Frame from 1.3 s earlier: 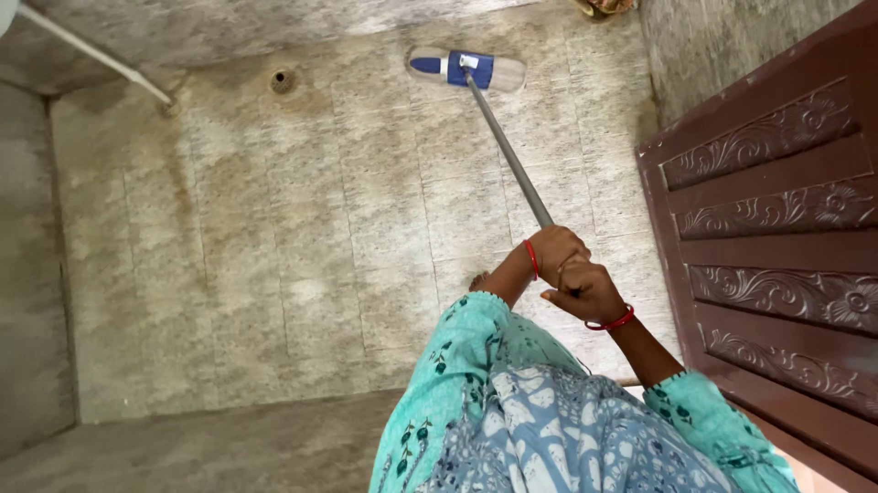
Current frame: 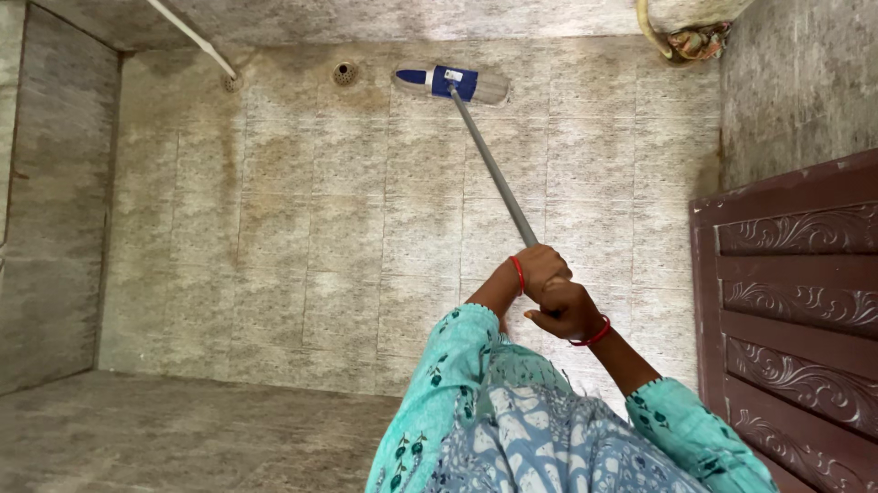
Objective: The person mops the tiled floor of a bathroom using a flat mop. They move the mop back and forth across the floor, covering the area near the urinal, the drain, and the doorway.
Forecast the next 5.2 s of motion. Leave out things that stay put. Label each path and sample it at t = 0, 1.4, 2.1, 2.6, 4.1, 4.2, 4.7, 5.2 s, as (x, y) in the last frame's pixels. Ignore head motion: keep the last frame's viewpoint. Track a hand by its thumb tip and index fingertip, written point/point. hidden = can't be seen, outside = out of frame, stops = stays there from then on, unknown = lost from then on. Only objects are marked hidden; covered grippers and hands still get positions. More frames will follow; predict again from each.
flat mop with blue head and grey handle: (487, 157) (434, 197) (515, 292) (498, 321) (472, 334) (448, 311) (314, 207) (347, 227)
left hand: (553, 297)/(552, 286) (522, 317)/(519, 303) (670, 397)/(659, 383) (676, 422)/(673, 409) (629, 392)/(626, 383) (600, 365)/(595, 357) (436, 235)/(427, 233) (465, 256)/(462, 255)
right hand: (528, 317)/(554, 319) (495, 339)/(520, 337) (668, 451)/(698, 443) (675, 483)/(714, 478) (636, 465)/(666, 453) (601, 434)/(629, 422) (419, 270)/(431, 261) (462, 302)/(469, 295)

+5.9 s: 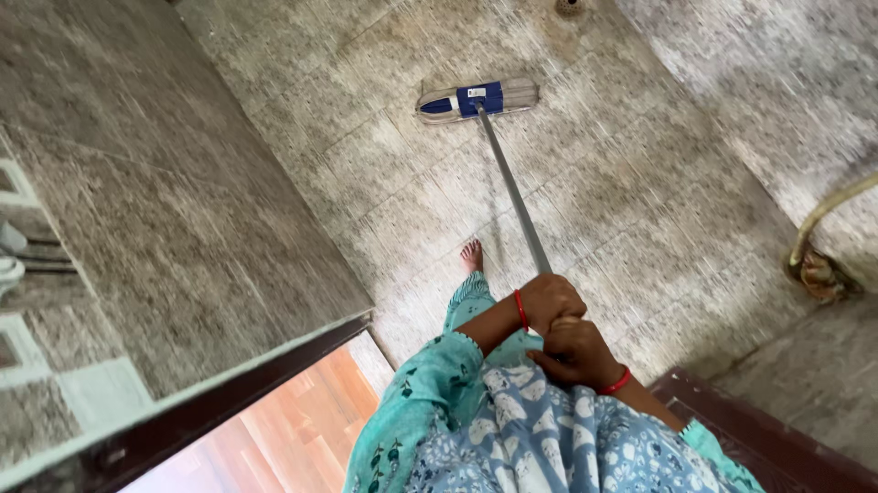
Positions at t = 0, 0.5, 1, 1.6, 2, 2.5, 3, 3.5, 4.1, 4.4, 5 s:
flat mop with blue head and grey handle: (509, 179) (486, 41) (490, 66) (492, 201) (482, 190) (465, 102) outside (447, 6) (376, 181) (375, 138) (332, 85)
left hand: (561, 330)/(568, 318) (545, 175)/(540, 166) (530, 186)/(531, 172) (541, 304)/(520, 284) (522, 327)/(512, 314) (486, 240)/(482, 232) (485, 106)/(481, 94) (459, 128)/(443, 123) (418, 334)/(415, 335) (444, 281)/(433, 292) (455, 132)/(452, 132)
right hand: (532, 356)/(557, 360) (513, 180)/(530, 182) (495, 187)/(518, 197) (501, 281)/(488, 255) (467, 286)/(467, 274) (461, 224)/(471, 210) (463, 91)/(465, 88) (434, 131)/(437, 116) (409, 319)/(405, 307) (419, 285)/(426, 257) (402, 146)/(397, 132)

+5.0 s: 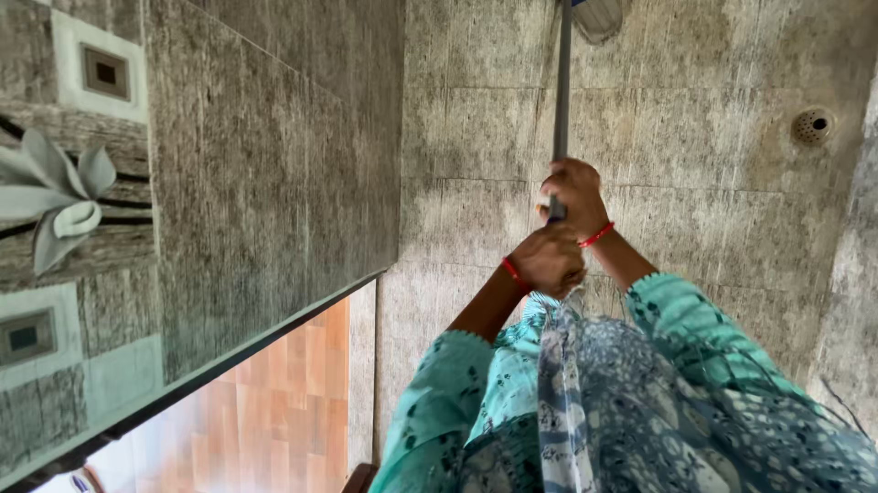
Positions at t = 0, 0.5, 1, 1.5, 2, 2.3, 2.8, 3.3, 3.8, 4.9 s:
flat mop with blue head and grey handle: (562, 85) (498, 187) (350, 345) (414, 218) (427, 114) (448, 252) (439, 364) (455, 212) (473, 202) (610, 229)
left hand: (571, 279)/(569, 277) (479, 356)/(466, 354) outside (381, 442)/(368, 435) (464, 286)/(447, 292) (436, 422)/(424, 422) outside (453, 411)/(438, 409) (477, 370)/(460, 373) (503, 407)/(495, 402)
right hand: (532, 210)/(545, 197) (478, 256)/(480, 233) (330, 429)/(343, 412) (384, 359)/(404, 344) (449, 240)/(455, 232) (433, 336)/(447, 329) (396, 437)/(421, 427) (441, 338)/(455, 329) (464, 307)/(476, 299) (502, 323)/(514, 320)

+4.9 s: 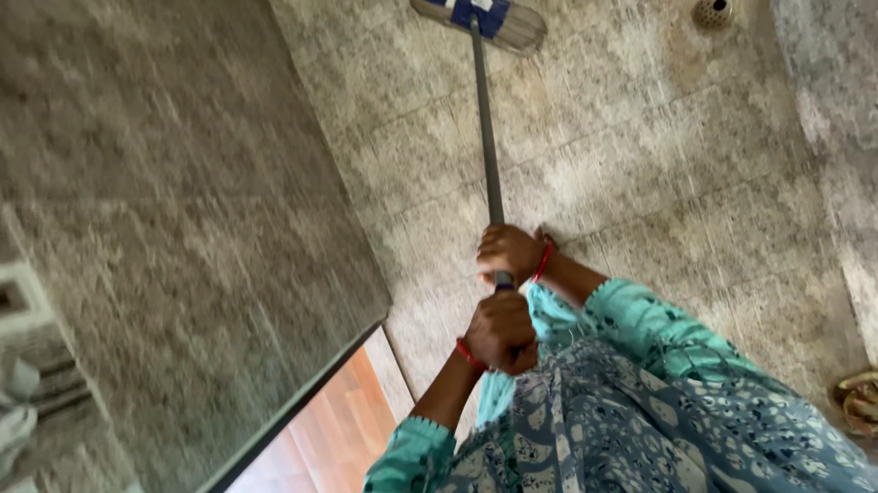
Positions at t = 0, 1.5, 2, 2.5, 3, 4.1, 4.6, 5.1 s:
flat mop with blue head and grey handle: (486, 118) (541, 241) (600, 64) (540, 247) (518, 400) (584, 359) (555, 438) (688, 289)
left hand: (526, 342)/(514, 342) (489, 479)/(480, 468) (553, 273)/(545, 262) (455, 433)/(450, 427) outside (439, 492)/(439, 485) outside (530, 402)/(527, 390)
right hand: (485, 278)/(493, 267) (477, 370)/(494, 364) (539, 209)/(547, 204) (458, 353)/(466, 344) (394, 456)/(415, 455) (454, 374)/(471, 375) (402, 444)/(418, 446) (528, 307)/(535, 315)

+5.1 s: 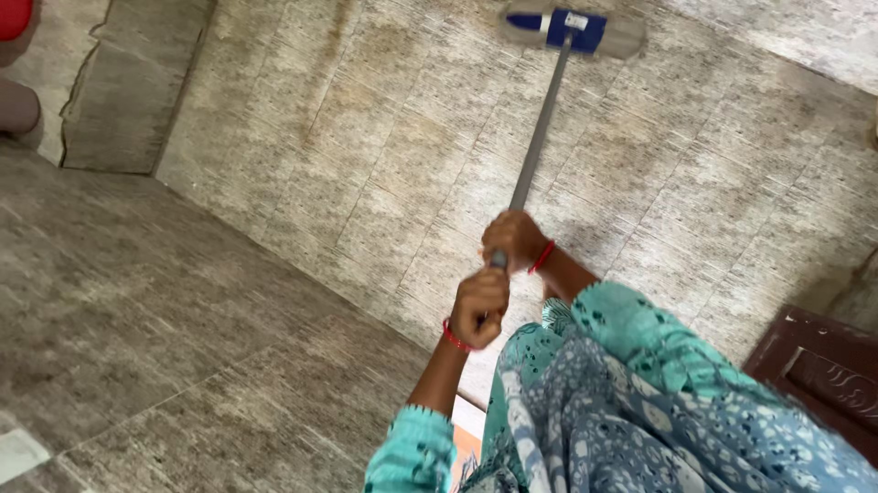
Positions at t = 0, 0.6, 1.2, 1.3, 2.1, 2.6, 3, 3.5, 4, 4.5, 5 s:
flat mop with blue head and grey handle: (543, 123) (590, 237) (628, 446) (630, 433) (714, 243) (638, 492) outside (729, 316) (656, 401) outside (445, 452)
left hand: (497, 322)/(489, 315) (557, 425)/(549, 419) outside outside (682, 452)/(670, 448) outside outside outside outside outside outside
right hand: (482, 256)/(493, 256) (529, 331)/(541, 327) outside outside (642, 359)/(655, 359) outside outside (631, 414)/(649, 411) (562, 443)/(581, 411) outside outside

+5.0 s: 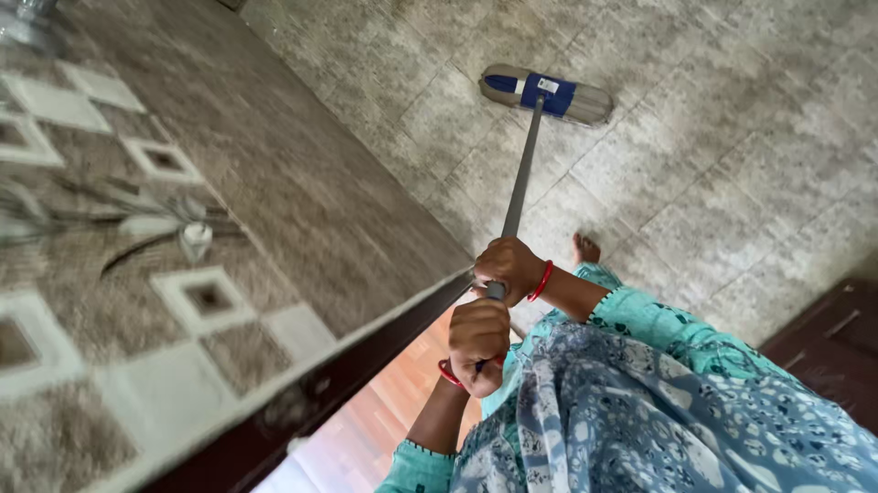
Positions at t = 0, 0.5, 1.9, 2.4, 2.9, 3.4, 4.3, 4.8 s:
flat mop with blue head and grey handle: (525, 167) (563, 23) (483, 147) (509, 119) (596, 288) (596, 191) (634, 151) (628, 313)
left hand: (504, 355)/(496, 350) (586, 171)/(578, 171) (501, 326)/(490, 330) (548, 275)/(544, 274) outside (569, 384)/(551, 387) (588, 333)/(586, 327) (547, 492)/(545, 485)
right hand: (478, 290)/(496, 279) (546, 138)/(555, 133) (486, 287)/(488, 275) (520, 241)/(524, 228) (543, 398)/(553, 382) (517, 323)/(528, 313) (549, 271)/(561, 262) (525, 387)/(543, 381)

